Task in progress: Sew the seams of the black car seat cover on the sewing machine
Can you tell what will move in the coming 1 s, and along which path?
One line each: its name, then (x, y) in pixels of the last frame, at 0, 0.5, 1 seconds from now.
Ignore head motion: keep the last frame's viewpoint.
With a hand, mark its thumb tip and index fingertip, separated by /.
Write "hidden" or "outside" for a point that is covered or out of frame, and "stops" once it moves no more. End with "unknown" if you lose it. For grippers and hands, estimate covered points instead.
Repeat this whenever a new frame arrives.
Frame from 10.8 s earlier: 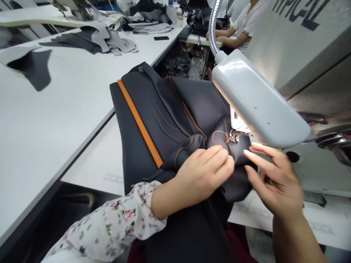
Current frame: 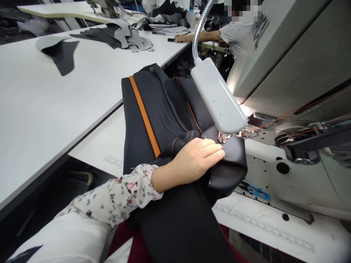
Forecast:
black car seat cover with orange stripe: (178, 157) (176, 154) (160, 150)
left hand: (219, 158)/(223, 155) (195, 165)/(193, 136) (183, 141)/(184, 136)

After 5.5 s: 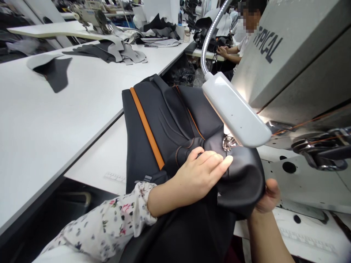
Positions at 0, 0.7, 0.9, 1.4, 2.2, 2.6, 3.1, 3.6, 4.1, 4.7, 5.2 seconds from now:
left hand: (219, 170)/(230, 159) (224, 169)/(228, 165) (224, 168)/(227, 165) (227, 170)/(229, 167) (225, 169)/(229, 167) (224, 170)/(229, 165) (223, 169)/(225, 167) (223, 169)/(225, 169) stops

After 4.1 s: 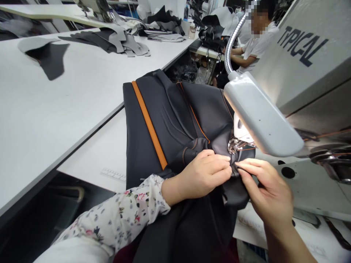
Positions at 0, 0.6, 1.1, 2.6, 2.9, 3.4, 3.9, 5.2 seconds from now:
right hand: (243, 171)/(238, 165) (244, 174)/(236, 159) (247, 173)/(233, 160) (247, 174)/(235, 159) stops

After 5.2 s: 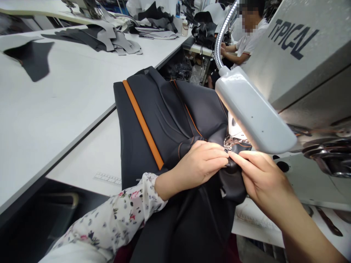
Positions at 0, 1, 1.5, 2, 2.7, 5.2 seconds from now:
left hand: (225, 166)/(229, 165) (226, 163)/(227, 162) (225, 162)/(226, 160) (224, 162)/(227, 159) (226, 161)/(225, 159) (210, 189)/(225, 182)
right hand: (244, 166)/(231, 155) (242, 166)/(230, 156) (244, 165)/(231, 155) (254, 167)/(237, 161) (252, 163)/(234, 163) unknown

